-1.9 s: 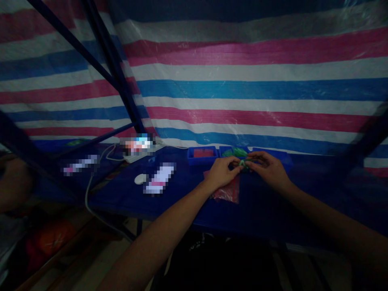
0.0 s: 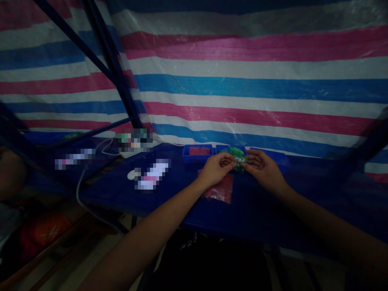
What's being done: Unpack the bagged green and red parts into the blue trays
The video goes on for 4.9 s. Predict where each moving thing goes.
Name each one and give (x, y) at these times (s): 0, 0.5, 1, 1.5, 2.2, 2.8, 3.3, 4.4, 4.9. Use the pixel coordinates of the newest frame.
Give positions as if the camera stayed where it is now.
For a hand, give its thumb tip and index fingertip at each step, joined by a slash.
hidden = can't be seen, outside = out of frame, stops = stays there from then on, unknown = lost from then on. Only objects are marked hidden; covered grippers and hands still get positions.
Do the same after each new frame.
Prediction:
small bag of green parts: (239, 162) (234, 157) (235, 150) stops
red zip bag of parts: (220, 189) (220, 189) (220, 189) (220, 189) (227, 175) (237, 163) (240, 163) (240, 160) (241, 160)
left hand: (237, 165)/(236, 161) (234, 164)/(237, 160) (239, 172)/(235, 165) (236, 177)/(236, 173) (237, 162)/(235, 154) (232, 165)/(234, 155) (232, 164)/(234, 154) (236, 163)/(239, 161) (235, 166)/(236, 157)
right hand: (243, 165)/(246, 153) (247, 162)/(242, 159) (244, 164)/(240, 153) (238, 171)/(234, 157) (236, 174)/(235, 170) (243, 165)/(244, 162) (243, 165)/(244, 165) (245, 163)/(249, 152) (246, 163)/(246, 159)

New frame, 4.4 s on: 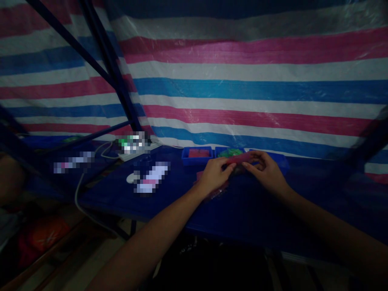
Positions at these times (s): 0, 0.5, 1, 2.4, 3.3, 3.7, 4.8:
red zip bag of parts: (239, 162) (241, 162) (238, 160) (192, 139) (206, 152) (202, 152) (202, 152)
red zip bag of parts: (218, 190) (218, 190) (218, 190) (218, 190) (218, 190) (218, 190) (226, 183)
left hand: (236, 166)/(238, 163) (235, 168)/(235, 159) (237, 167)/(239, 169) (189, 140)/(189, 135) (211, 162)/(208, 157) (213, 165)/(208, 157) (226, 165)/(228, 159)
right hand: (245, 165)/(249, 154) (246, 165)/(245, 161) (243, 167)/(241, 164) (248, 161)/(247, 159) (242, 169)/(240, 167) (232, 194)/(223, 189) (240, 170)/(239, 168)

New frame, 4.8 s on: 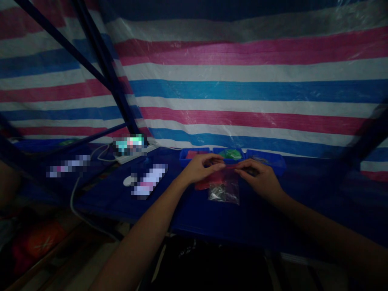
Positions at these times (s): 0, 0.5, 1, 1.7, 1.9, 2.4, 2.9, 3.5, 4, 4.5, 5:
red zip bag of parts: (223, 184) (230, 179) (229, 185) (229, 170) (233, 166) (240, 172) (239, 172) (240, 172) (240, 169) stops
left hand: (223, 166)/(225, 161) (219, 174)/(221, 172) (214, 174)/(223, 175) (226, 167)/(224, 162) (226, 167)/(224, 158) (230, 173)/(231, 171) (231, 172)/(231, 171) (232, 173)/(232, 171) (231, 169)/(229, 164) (233, 168)/(238, 168) (235, 169)/(237, 168)
right hand: (238, 171)/(237, 169) (242, 167)/(245, 159) (235, 177)/(231, 176) (239, 169)/(243, 168) (240, 168)/(245, 161) (241, 169)/(243, 158) (241, 167)/(243, 158) (241, 168)/(243, 160) (244, 163)/(247, 158) (243, 165)/(243, 159) (241, 167)/(242, 159)

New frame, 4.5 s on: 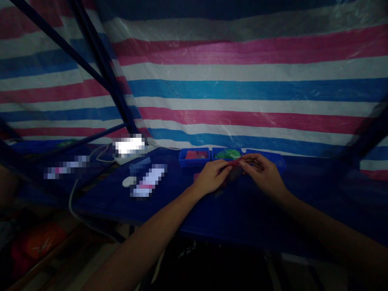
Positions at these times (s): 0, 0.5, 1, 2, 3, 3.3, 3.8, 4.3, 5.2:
red zip bag of parts: (236, 170) (236, 169) (234, 169) hidden (202, 156) (196, 155) stops
red zip bag of parts: (207, 185) (207, 185) (207, 185) (207, 185) (207, 185) (210, 179) (224, 180) (227, 182) (240, 172)
left hand: (232, 168)/(237, 168) (234, 169)/(237, 168) (238, 177)/(235, 175) unknown
right hand: (243, 165)/(242, 159) (241, 167)/(242, 159) (241, 167)/(243, 160) (245, 161)/(245, 157) (230, 198)/(220, 189) (229, 195)/(217, 187) (238, 172)/(235, 170) (236, 177)/(234, 174) (257, 153)/(255, 151)

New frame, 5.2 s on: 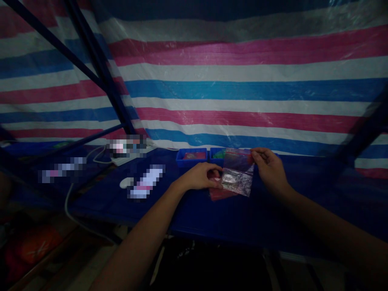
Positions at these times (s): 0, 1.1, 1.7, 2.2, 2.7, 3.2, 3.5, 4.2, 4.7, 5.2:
red zip bag of parts: (237, 172) (237, 183) (241, 169) (237, 172) (231, 171) (234, 168) (237, 169) (234, 168) (233, 161) (232, 161)
left hand: (222, 188)/(225, 172) (222, 171)/(225, 166) (230, 173)/(231, 171) (230, 171)/(229, 169) (226, 169)/(225, 163) (234, 176)/(236, 170) (229, 169)/(233, 168) (234, 178)/(229, 174) (230, 167)/(229, 164) (225, 162)/(221, 155)
right hand: (254, 152)/(252, 151) (237, 180)/(235, 173) (239, 168)/(241, 153) (239, 168)/(239, 158) (240, 167)/(241, 160) (237, 169)/(236, 165) (239, 166)/(242, 151) (237, 171)/(236, 160) (243, 162)/(244, 155) (242, 162)/(244, 158)

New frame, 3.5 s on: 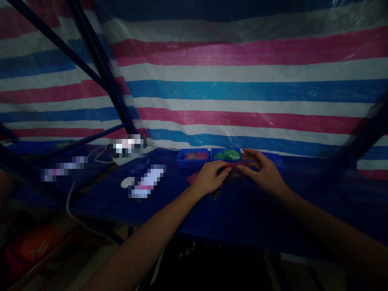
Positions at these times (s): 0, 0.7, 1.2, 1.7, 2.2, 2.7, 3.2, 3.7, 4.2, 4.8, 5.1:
red zip bag of parts: (238, 169) (235, 168) (236, 161) (235, 161) (242, 167) (230, 168) (230, 169) (218, 153) (198, 152) stops
left hand: (231, 169)/(234, 169) (236, 178)/(231, 174) (231, 167)/(231, 164) (226, 162)/(222, 156) (232, 173)/(232, 160) (228, 166)/(230, 162) (229, 168)/(226, 151) (215, 153)/(215, 150) (197, 154)/(199, 150) (208, 161)/(205, 156) (209, 162)/(205, 158)
right hand: (241, 166)/(243, 151) (238, 171)/(238, 160) (244, 162)/(245, 155) (243, 163)/(245, 158) (241, 166)/(243, 162) (242, 163)/(242, 160) (238, 169)/(238, 163) (240, 167)/(239, 163) (238, 168)/(238, 164) (230, 190)/(224, 183) (228, 199)/(216, 189)

